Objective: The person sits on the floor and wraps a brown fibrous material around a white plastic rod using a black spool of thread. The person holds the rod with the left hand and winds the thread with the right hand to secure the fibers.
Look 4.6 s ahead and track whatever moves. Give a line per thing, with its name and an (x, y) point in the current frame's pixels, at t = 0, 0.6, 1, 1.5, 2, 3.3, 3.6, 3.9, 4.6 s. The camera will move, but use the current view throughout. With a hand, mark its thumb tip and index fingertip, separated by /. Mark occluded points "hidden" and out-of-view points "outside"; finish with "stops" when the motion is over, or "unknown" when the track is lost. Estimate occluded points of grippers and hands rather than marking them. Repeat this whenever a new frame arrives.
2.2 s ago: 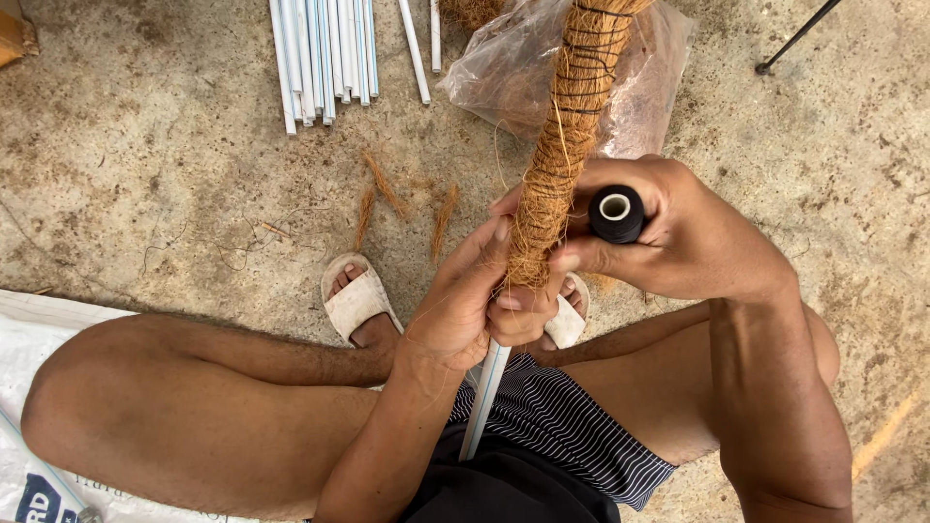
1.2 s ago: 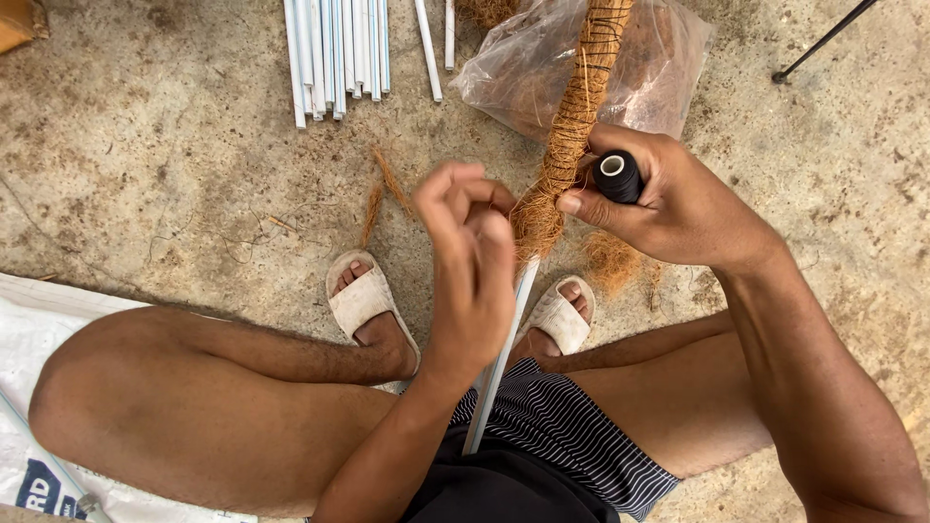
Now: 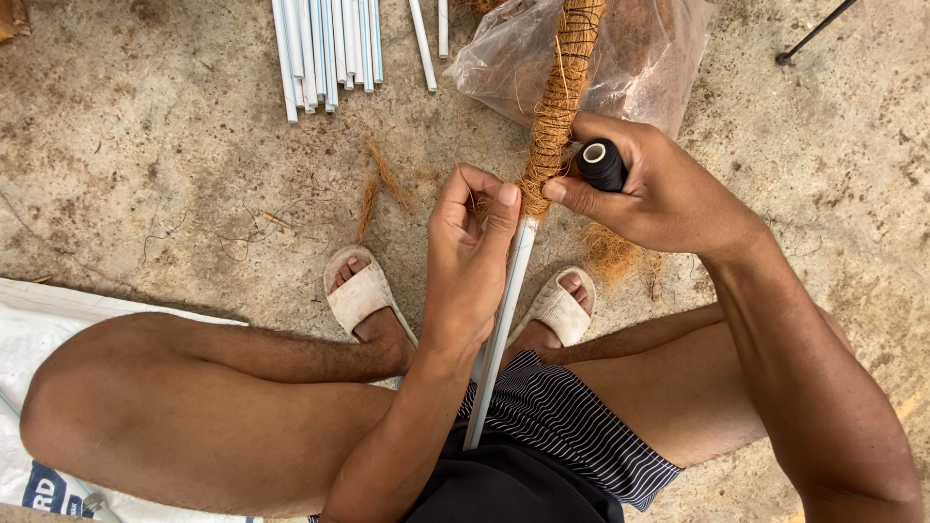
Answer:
white rod wrapped in brown fiber: (545, 163) (546, 158) (538, 156) (534, 153) (532, 151) (529, 144) (523, 137) (538, 150) (580, 182)
black thread spool: (600, 164) (600, 164) (592, 158) (589, 155) (584, 155) (577, 151) (588, 140) (638, 154) (695, 149)
left hand: (516, 188)/(513, 200) (511, 191)/(505, 180) (548, 225)/(517, 201) (534, 224)/(517, 216) (532, 224)/(514, 203) (539, 192)/(520, 198) (514, 174)/(537, 192) (522, 180)/(551, 212) (534, 222)/(569, 277)
right hand: (550, 198)/(587, 197) (548, 193)/(583, 194) (543, 189)/(587, 190) (541, 187)/(584, 187) (536, 186)/(573, 187) (537, 179)/(551, 176) (533, 138)/(541, 128) (571, 146)/(583, 166) (646, 128)/(640, 200)

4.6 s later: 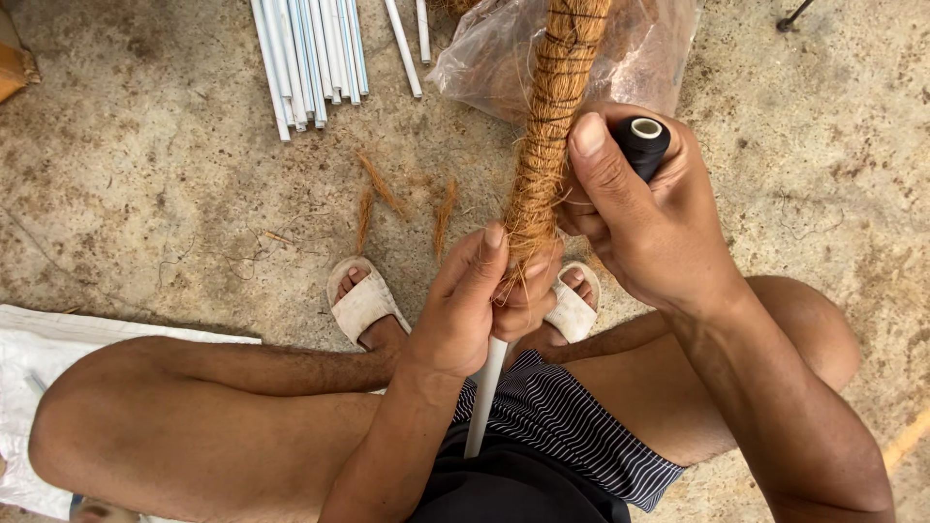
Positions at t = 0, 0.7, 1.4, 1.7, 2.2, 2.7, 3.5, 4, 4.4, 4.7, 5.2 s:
white rod wrapped in brown fiber: (538, 186) (508, 200) (519, 179) (510, 176) (501, 169) (481, 159) (485, 147) (519, 167) (508, 173) (516, 172) (500, 158)
black thread spool: (639, 147) (583, 186) (584, 175) (573, 167) (555, 167) (535, 158) (534, 147) (599, 178) (584, 187) (576, 186) (559, 166)
left hand: (493, 230)/(536, 281) (468, 279)/(519, 294) (477, 232)/(517, 232) (480, 221)/(483, 221) (470, 215)/(505, 204) (447, 205)/(509, 216) (451, 192)/(503, 226) (477, 187)/(525, 246) (475, 204)/(512, 259) (483, 203)/(512, 258) (500, 217)/(523, 217)
right hand: (585, 131)/(595, 200) (530, 237)/(474, 219) (518, 219)/(507, 214) (501, 209)/(520, 212) (489, 208)/(495, 207) (476, 195)/(479, 197) (473, 183)/(478, 189) (517, 170)/(525, 120) (498, 198)/(488, 111) (500, 209)/(489, 164) (489, 182)/(504, 201)

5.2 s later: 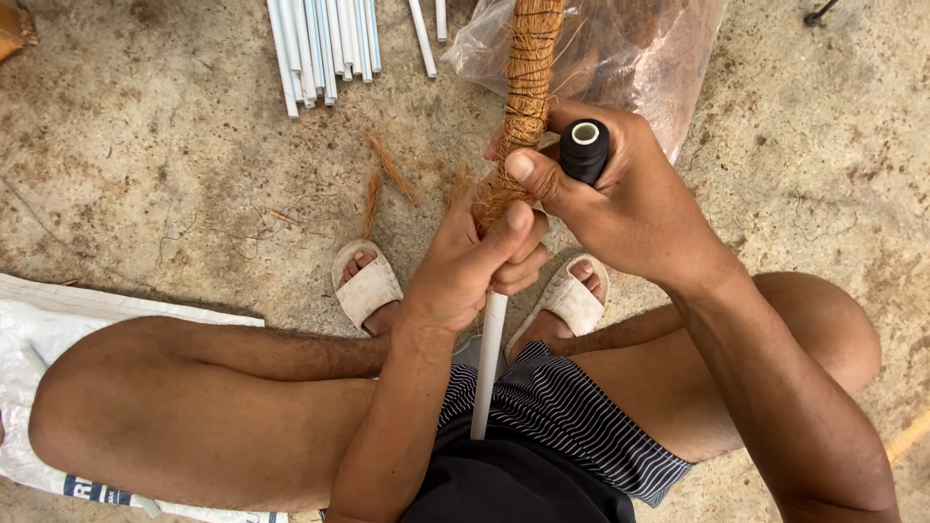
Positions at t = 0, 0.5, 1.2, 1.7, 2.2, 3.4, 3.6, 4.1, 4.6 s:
black thread spool: (584, 150) (591, 143) (596, 137) (616, 146) (611, 143) (599, 157) (617, 159) (592, 145) (571, 140)
left hand: (516, 202)/(539, 203) (523, 189)/(545, 212) (503, 180)/(535, 221) (491, 181)/(537, 236) (481, 183)/(523, 248) (486, 180)/(514, 243) (496, 187)/(521, 250) (492, 184)/(516, 247) (490, 181)/(515, 242)
right hand: (508, 164)/(522, 186) (513, 152)/(526, 182) (523, 146)/(511, 88) (530, 159)/(513, 88) (522, 178)/(495, 131) (516, 177)/(511, 78) (519, 181)/(511, 86) (515, 189)/(505, 168) (526, 195)/(563, 195)

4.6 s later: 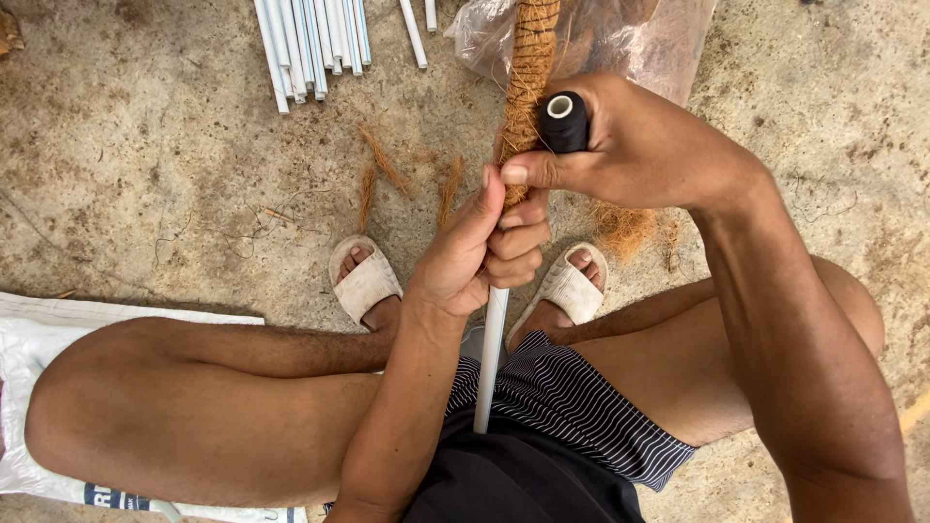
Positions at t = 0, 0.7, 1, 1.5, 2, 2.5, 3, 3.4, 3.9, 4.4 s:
white rod wrapped in brown fiber: (519, 128) (520, 115) (510, 109) (484, 125) (510, 138) (504, 146) (509, 161) (505, 146) (504, 136) (495, 122)
black thread spool: (562, 122) (560, 117) (560, 112) (615, 156) (682, 131) (626, 94) (597, 121) (583, 136) (581, 131) (567, 145)
left hand: (482, 167)/(509, 228) (494, 182)/(499, 165) (517, 179)/(527, 172) (480, 177)/(515, 186) (487, 191)/(534, 205) (476, 196)/(528, 220) (468, 216)/(510, 255) (468, 198)/(515, 230) (476, 180)/(468, 167) (511, 180)/(505, 173)
right hand: (518, 181)/(556, 179) (512, 166)/(551, 172) (494, 149)/(538, 163) (531, 155)/(521, 123) (609, 126)/(578, 76) (571, 83)/(549, 96) (536, 146)/(494, 102) (508, 189)/(545, 189) (516, 172)/(514, 170) (495, 174)/(470, 134)

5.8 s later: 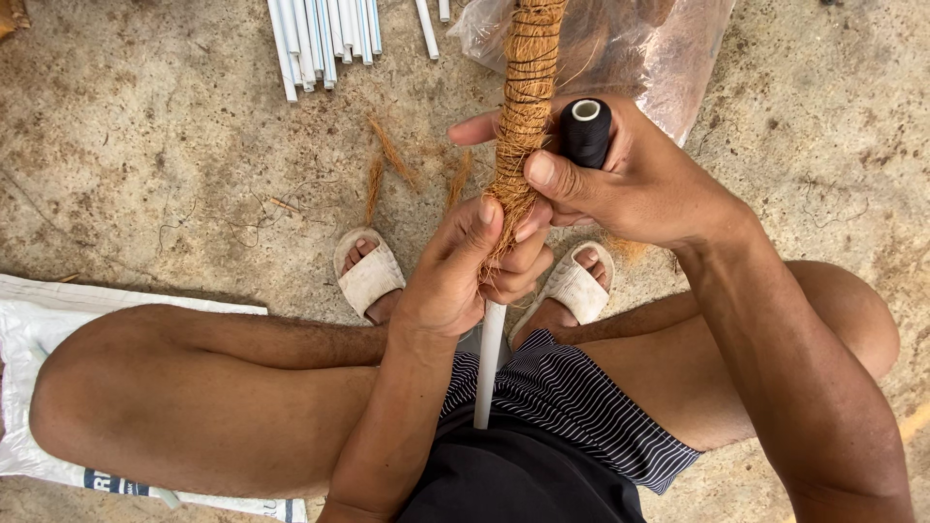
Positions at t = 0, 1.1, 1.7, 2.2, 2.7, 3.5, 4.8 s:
white rod wrapped in brown fiber: (519, 142) (537, 118) (533, 121) (523, 112) (543, 123) (533, 144) (537, 131)
black thread spool: (584, 132) (582, 110) (579, 116) (570, 112) (621, 138) (608, 148) (597, 127)
left hand: (482, 201)/(526, 240) (502, 165)/(533, 184) (500, 171)/(533, 177) (525, 150)/(533, 156) (510, 164)/(529, 189) (494, 181)/(550, 179) (550, 185)/(521, 167)
right hand: (528, 174)/(479, 139) (533, 155)/(542, 164) (525, 153)/(545, 174) (505, 144)/(517, 171) (533, 144)/(512, 76) (530, 184)/(503, 154) (529, 163)/(544, 172)

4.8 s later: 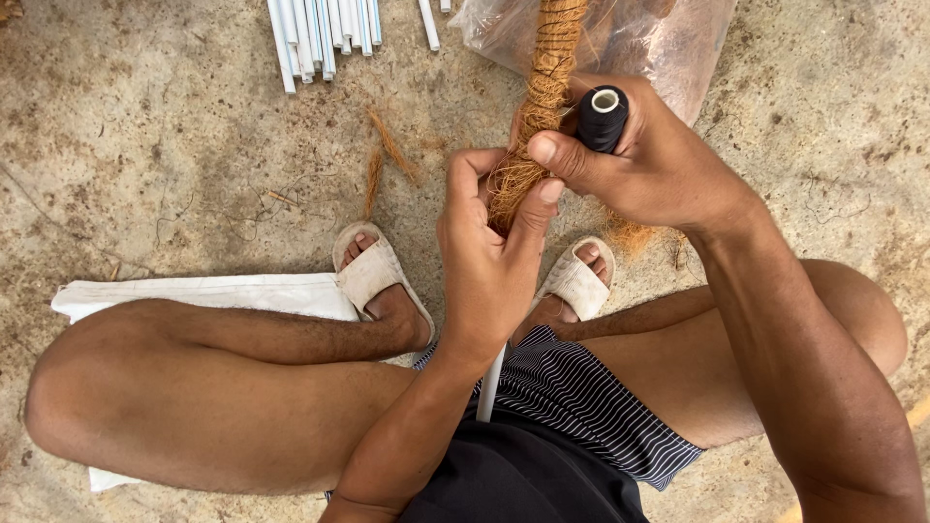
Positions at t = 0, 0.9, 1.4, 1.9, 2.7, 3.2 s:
white rod wrapped in brown fiber: (539, 122) (531, 117) (528, 126) (528, 122) (523, 110) (527, 113)
black thread spool: (602, 118) (609, 125) (609, 118) (592, 117) (582, 108) (615, 129)
left hand: (553, 177)/(522, 159) (502, 157)/(530, 208) (493, 155)/(539, 206) (478, 142)/(526, 205) (527, 168)/(538, 166) (522, 168)/(551, 171)
right hand: (531, 155)/(546, 164) (536, 138)/(498, 97) (529, 155)/(502, 113) (520, 161)/(502, 143) (515, 139)/(533, 159) (533, 132)/(521, 80)

